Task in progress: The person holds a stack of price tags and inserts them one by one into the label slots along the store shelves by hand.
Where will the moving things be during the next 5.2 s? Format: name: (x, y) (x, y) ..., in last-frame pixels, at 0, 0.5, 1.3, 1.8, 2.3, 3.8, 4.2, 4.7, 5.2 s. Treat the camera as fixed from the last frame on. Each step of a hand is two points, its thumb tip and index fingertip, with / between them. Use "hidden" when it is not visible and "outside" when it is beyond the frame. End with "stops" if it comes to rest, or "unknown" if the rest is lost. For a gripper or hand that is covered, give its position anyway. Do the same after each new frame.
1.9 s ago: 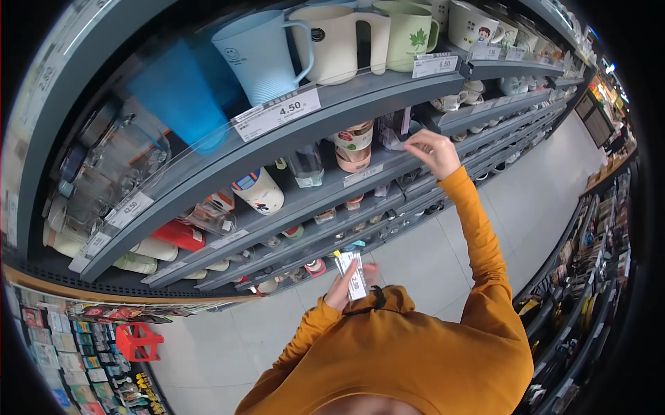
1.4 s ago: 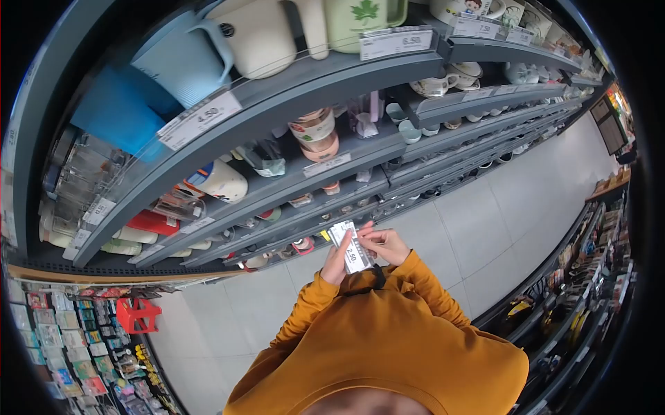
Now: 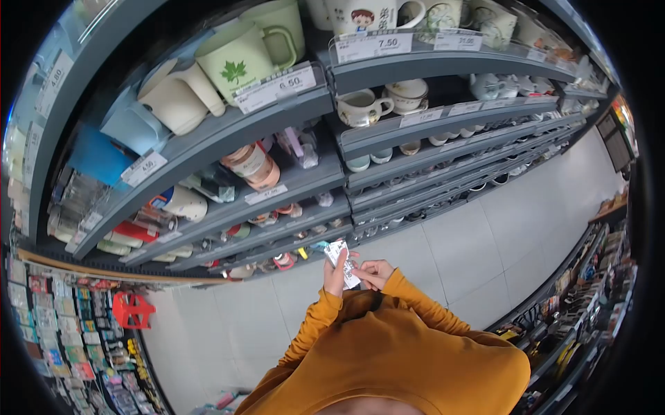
stack of white price tags: (341, 264) (361, 290) (475, 256) (483, 248) (474, 233) (479, 234) (489, 257) (484, 256) (479, 231)
white 31.00 price tag: (458, 40) (458, 40) (458, 40) (460, 32) (479, 135) hidden hidden hidden hidden
left hand: (343, 251)/(343, 242) (366, 270)/(366, 255) (480, 239)/(478, 228) (486, 232)/(481, 222) (470, 220)/(464, 205) (479, 216)/(462, 207) (493, 240)/(483, 228) (490, 241)/(483, 233) (481, 214)/(476, 206)
right hand: (355, 273)/(361, 280) (416, 181)/(417, 180) (494, 40)/(487, 38) (495, 34)/(486, 35) (514, 142)/(507, 137) (489, 233)/(483, 232) (518, 113)/(516, 99) (517, 102)/(514, 99) (514, 101)/(512, 100)

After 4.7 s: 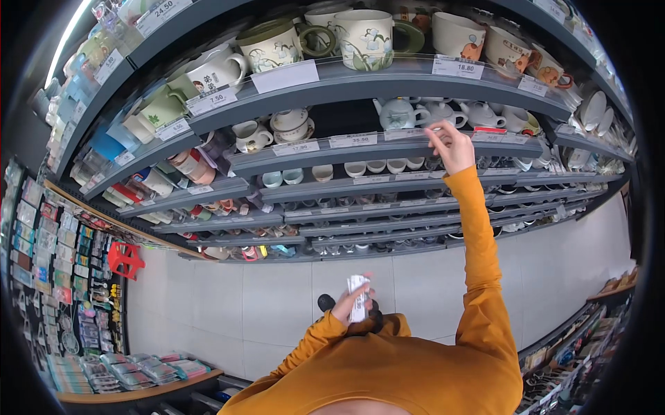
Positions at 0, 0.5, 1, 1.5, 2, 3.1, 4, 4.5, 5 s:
stack of white price tags: (357, 298) (354, 270) (345, 253) (336, 249) (334, 251) (407, 252) (477, 261) (495, 268) (498, 277)
white 44.50 price tag: (405, 134) (403, 133) (355, 229) hidden hidden hidden hidden hidden hidden
small white price tag: hidden hidden hidden hidden (402, 191) (427, 203) hidden hidden hidden
left hand: (366, 285)/(370, 276) (360, 254)/(366, 245) (342, 233)/(350, 228) (337, 230)/(343, 225) (338, 231)/(351, 232) (399, 234)/(410, 231) (479, 240)/(473, 230) (502, 254)/(497, 245) (505, 264)/(501, 256)
right hand: (427, 133)/(428, 130) (423, 132)/(427, 132) (372, 235)/(377, 242) (378, 195)/(381, 188) (414, 185)/(420, 186) (439, 212)/(436, 212) (483, 264)/(476, 276) (497, 273)/(491, 285) (499, 282)/(494, 293)

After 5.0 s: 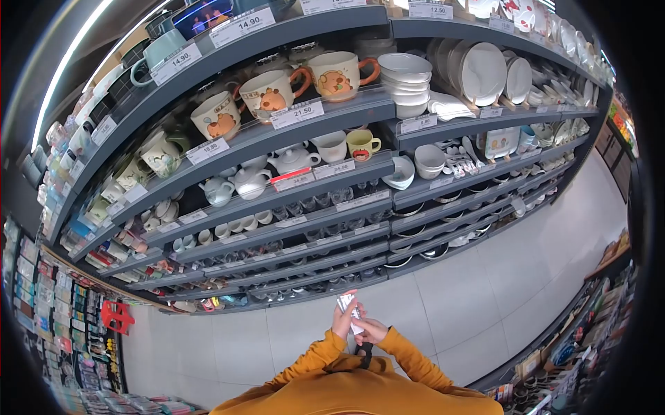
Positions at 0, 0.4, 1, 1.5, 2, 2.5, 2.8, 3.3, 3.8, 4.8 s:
stack of white price tags: (351, 313) (323, 333) (340, 373) (350, 365) (409, 346) (400, 336) (377, 331) (356, 311) (350, 305) (401, 309)
left hand: (355, 300)/(355, 291) (324, 324)/(321, 312) (344, 368)/(354, 363) (348, 358)/(356, 353) (408, 335)/(418, 334) (396, 323)/(409, 323) (371, 320)/(386, 317) (353, 299)/(367, 297) (345, 294)/(360, 293) (404, 299)/(409, 297)
right hand: (354, 318)/(352, 330) (328, 340)/(327, 348) (346, 379)/(345, 387) (379, 377)/(379, 385) (439, 340)/(443, 349) (405, 257)/(406, 248) (364, 179)/(363, 158) (351, 169)/(349, 157) (346, 160)/(349, 158) (416, 314)/(417, 316)

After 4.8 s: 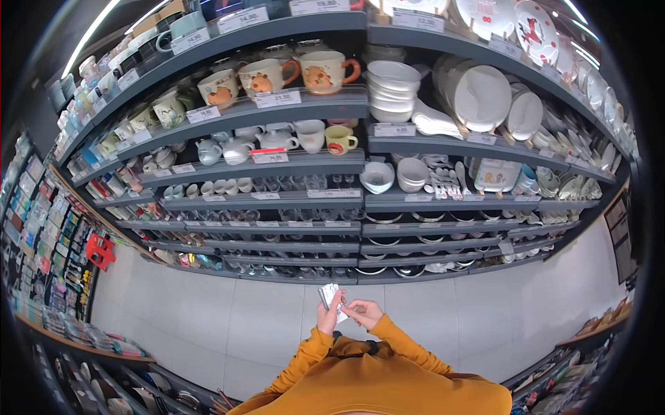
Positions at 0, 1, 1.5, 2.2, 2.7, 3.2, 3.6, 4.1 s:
stack of white price tags: (332, 301) (379, 340) (405, 342) (377, 308) (388, 291) (387, 287) (383, 287) (367, 296)
small white price tag: (481, 138) (481, 138) (481, 138) (481, 138) (476, 137) (457, 166) (390, 291) hidden
left hand: (338, 293)/(345, 293) (385, 331)/(373, 321) (413, 332)/(411, 324) (379, 293)/(391, 300) (389, 276)/(400, 285) (383, 272)/(397, 279) (376, 272)/(392, 270) (362, 279)/(361, 271)
right hand: (344, 310)/(346, 314) (401, 354)/(400, 353) (423, 267)/(421, 256) (428, 134)/(432, 120) (479, 138)/(480, 132) (467, 161)/(465, 160) (388, 281)/(387, 277) (430, 207)/(432, 203)

